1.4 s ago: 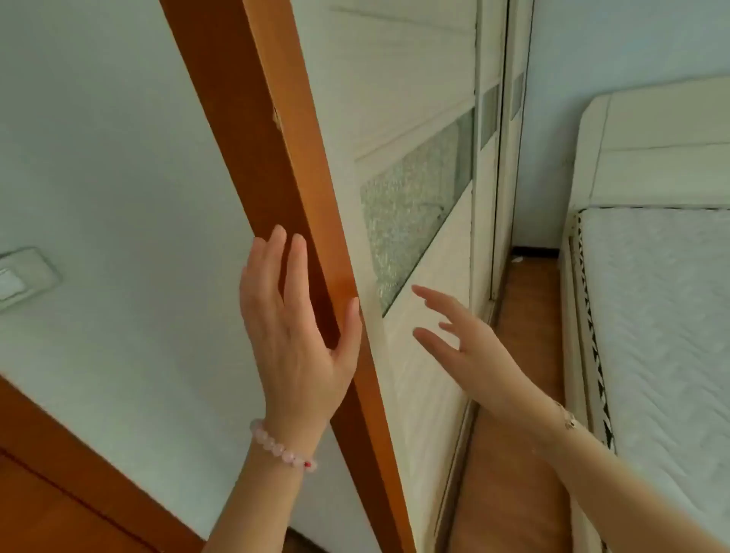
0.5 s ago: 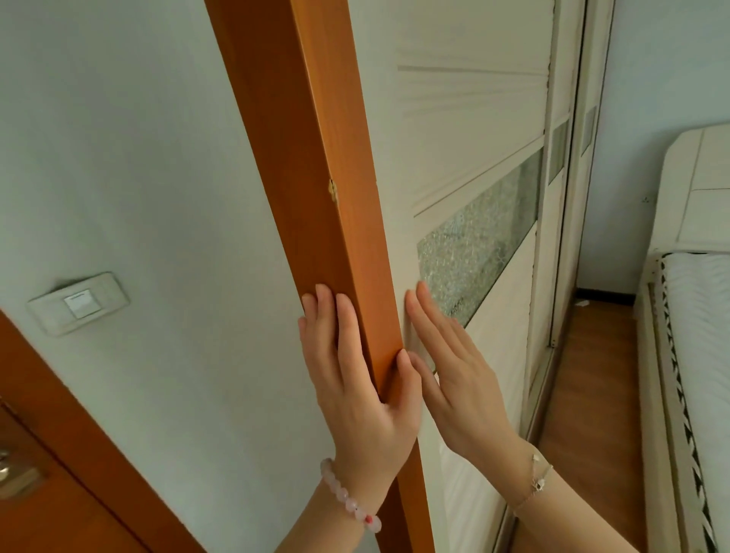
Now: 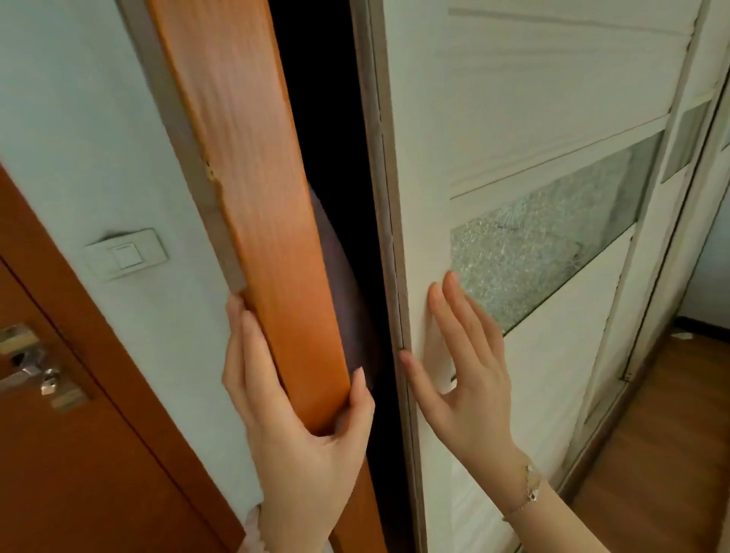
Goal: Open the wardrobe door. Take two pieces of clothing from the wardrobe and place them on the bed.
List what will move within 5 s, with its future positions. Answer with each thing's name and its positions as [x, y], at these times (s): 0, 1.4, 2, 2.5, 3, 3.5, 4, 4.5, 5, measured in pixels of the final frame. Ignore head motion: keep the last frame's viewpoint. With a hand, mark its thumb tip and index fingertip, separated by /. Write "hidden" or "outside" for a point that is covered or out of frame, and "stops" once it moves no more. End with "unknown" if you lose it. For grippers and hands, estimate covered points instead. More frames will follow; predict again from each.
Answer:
white sliding wardrobe door with glass strip: [550, 234] outside [713, 145] [728, 128] outside outside [702, 125] stops
black LI-NING T-shirt on blue hanger: hidden [346, 221] [346, 221] [346, 221] [346, 221] [346, 221] [346, 221] [346, 221] [321, 219]
black trousers with white drawstring on purple hanger: hidden [426, 213] [426, 213] [426, 213] [426, 213] [426, 213] [426, 213] [426, 213] [403, 180]
left hand: [367, 369]/[253, 297] [518, 336]/[481, 293] [553, 312]/[529, 281] [598, 276]/[578, 263] [641, 243]/[611, 243] [636, 244]/[613, 237] [581, 253]/[575, 241] [491, 59]/[484, 46] [364, 3]/outside
right hand: [403, 345]/[438, 283] [524, 271]/[547, 216] [551, 244]/[575, 195] [596, 214]/[617, 175] [629, 195]/[649, 157] [632, 191]/[657, 153] [599, 188]/[581, 177] [500, 38]/[481, 32] [429, 2]/[419, 7]

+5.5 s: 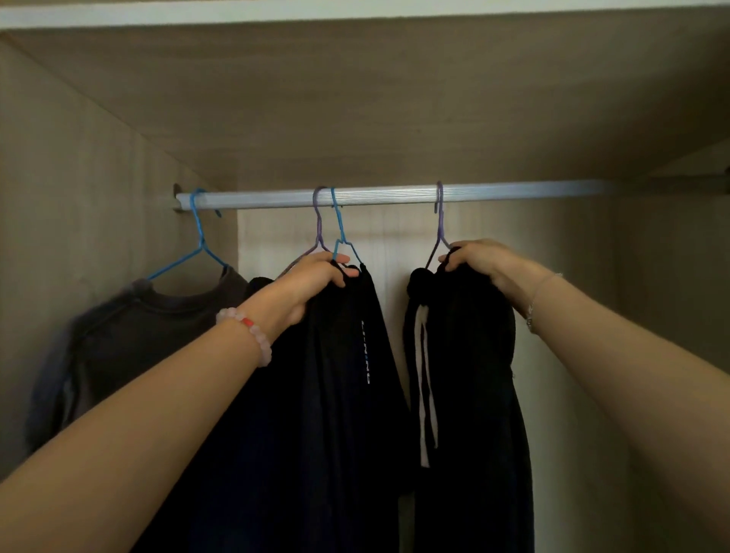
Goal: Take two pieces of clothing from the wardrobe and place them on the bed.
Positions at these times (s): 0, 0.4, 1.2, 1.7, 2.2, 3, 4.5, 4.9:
black LI-NING T-shirt on blue hanger: [354, 410] [352, 410] [346, 436] outside outside hidden hidden hidden
black trousers with white drawstring on purple hanger: [473, 405] [475, 403] [499, 418] outside outside hidden hidden hidden
left hand: [338, 284]/[352, 264] [342, 283]/[361, 257] [324, 308]/[346, 273] outside/[348, 499] outside unknown
right hand: [451, 270]/[439, 261] [452, 265]/[438, 257] [473, 272]/[448, 254] [601, 545]/[552, 495] outside unknown

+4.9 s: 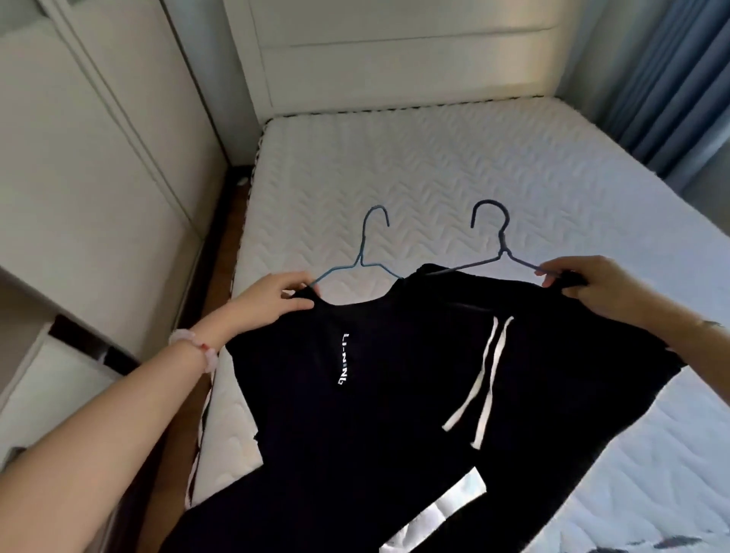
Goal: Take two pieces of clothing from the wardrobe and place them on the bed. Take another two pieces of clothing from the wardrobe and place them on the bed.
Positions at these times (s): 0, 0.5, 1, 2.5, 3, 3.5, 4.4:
black LI-NING T-shirt on blue hanger: [325, 428] [321, 403] [322, 420] [326, 381] stops
black trousers with white drawstring on purple hanger: [525, 405] [447, 285] [412, 302] outside stops
left hand: [316, 302]/[323, 295] [302, 286]/[311, 280] [298, 304]/[300, 294] unknown
right hand: [570, 292]/[531, 277] [483, 267]/[462, 262] [465, 304]/[460, 296] unknown

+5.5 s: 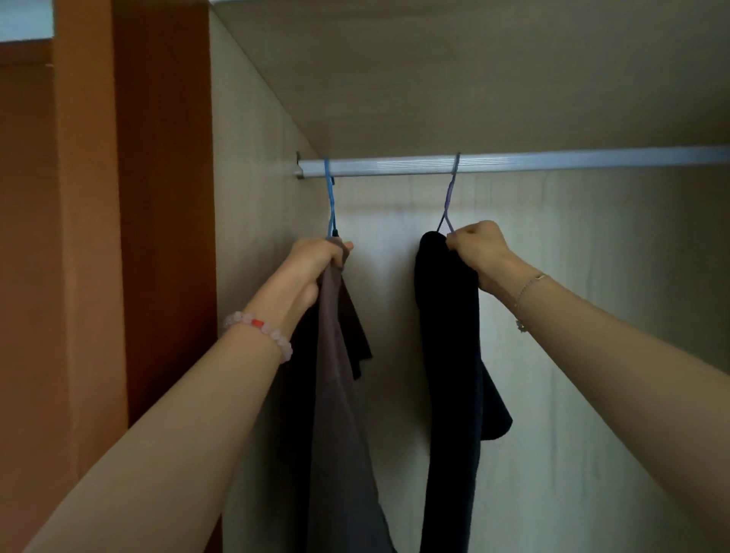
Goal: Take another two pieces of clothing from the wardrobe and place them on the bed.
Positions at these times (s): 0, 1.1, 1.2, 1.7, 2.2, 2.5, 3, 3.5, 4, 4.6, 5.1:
grey T-shirt on blue hanger: [336, 410] outside outside outside hidden hidden hidden hidden hidden hidden hidden
navy trousers with white print on purple hanger: [454, 393] outside outside hidden hidden hidden hidden hidden hidden hidden hidden
left hand: [334, 266]/[351, 251] outside outside outside unknown
right hand: [450, 245]/[446, 242] outside outside unknown

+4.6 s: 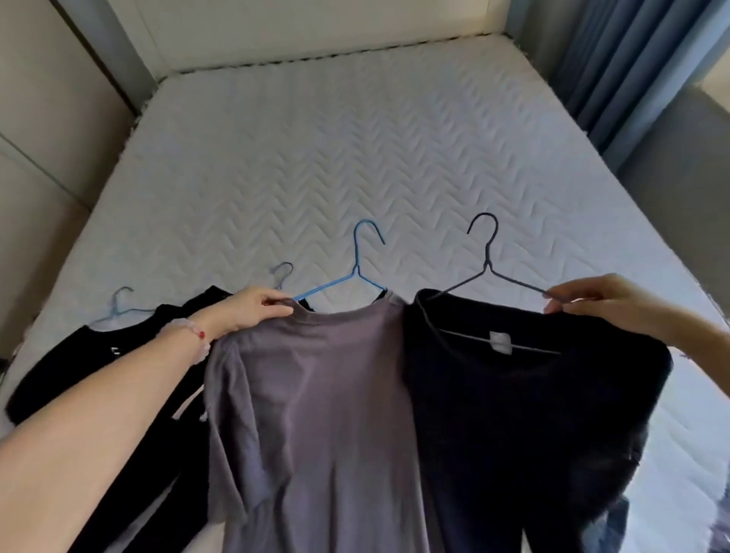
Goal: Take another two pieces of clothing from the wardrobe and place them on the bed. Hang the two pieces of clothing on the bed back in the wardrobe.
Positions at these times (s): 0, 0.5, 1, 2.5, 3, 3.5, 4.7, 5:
grey T-shirt on blue hanger: [325, 433] [342, 429] [345, 449] [345, 449] [345, 449] [356, 414] [305, 435] [216, 474]
navy trousers with white print on purple hanger: [530, 422] [512, 426] [503, 406] stops
left hand: [289, 313]/[298, 304] [298, 312]/[297, 292] [297, 370]/[303, 370] outside [83, 421]/[98, 413] [176, 386]/[181, 362] [117, 424]/[130, 398] [42, 429]/[61, 398]
right hand: [570, 311]/[551, 301] [537, 322]/[529, 302] [504, 407]/[494, 410] [288, 496]/[279, 487] [239, 371]/[241, 364] [284, 324]/[292, 321] [246, 314]/[244, 309] [104, 285]/[83, 292]

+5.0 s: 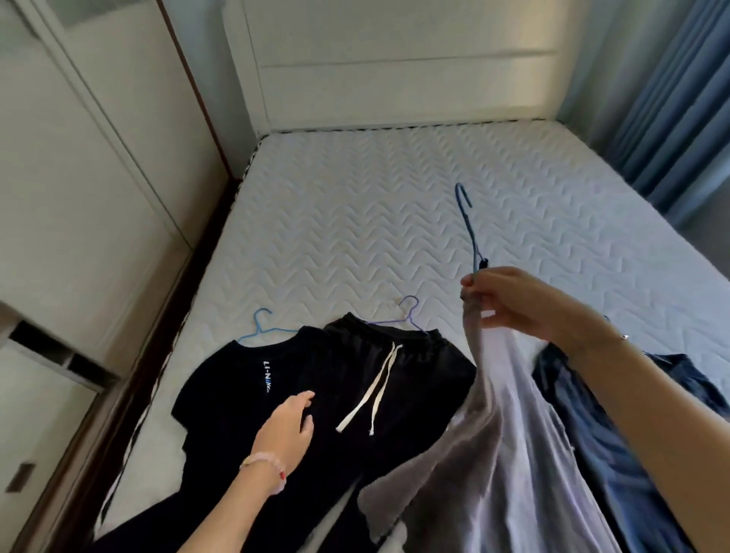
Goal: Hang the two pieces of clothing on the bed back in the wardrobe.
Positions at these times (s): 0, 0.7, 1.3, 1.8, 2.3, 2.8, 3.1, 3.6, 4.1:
black LI-NING T-shirt on blue hanger: [245, 433] [245, 433] [271, 437] [273, 444] [227, 429] outside outside hidden hidden
grey T-shirt on blue hanger: [502, 456] [373, 411] [369, 397] [377, 404] [336, 420] [280, 486] outside hidden hidden
left hand: [312, 414]/[315, 390] [177, 408]/[186, 394] [221, 352]/[224, 342] [233, 343]/[235, 350] [167, 340]/[175, 344] outside unknown
right hand: [464, 286]/[463, 289] [313, 323]/[309, 330] [300, 349]/[289, 354] [299, 347]/[288, 350] [276, 332]/[264, 339] [190, 321]/[175, 336] outside unknown

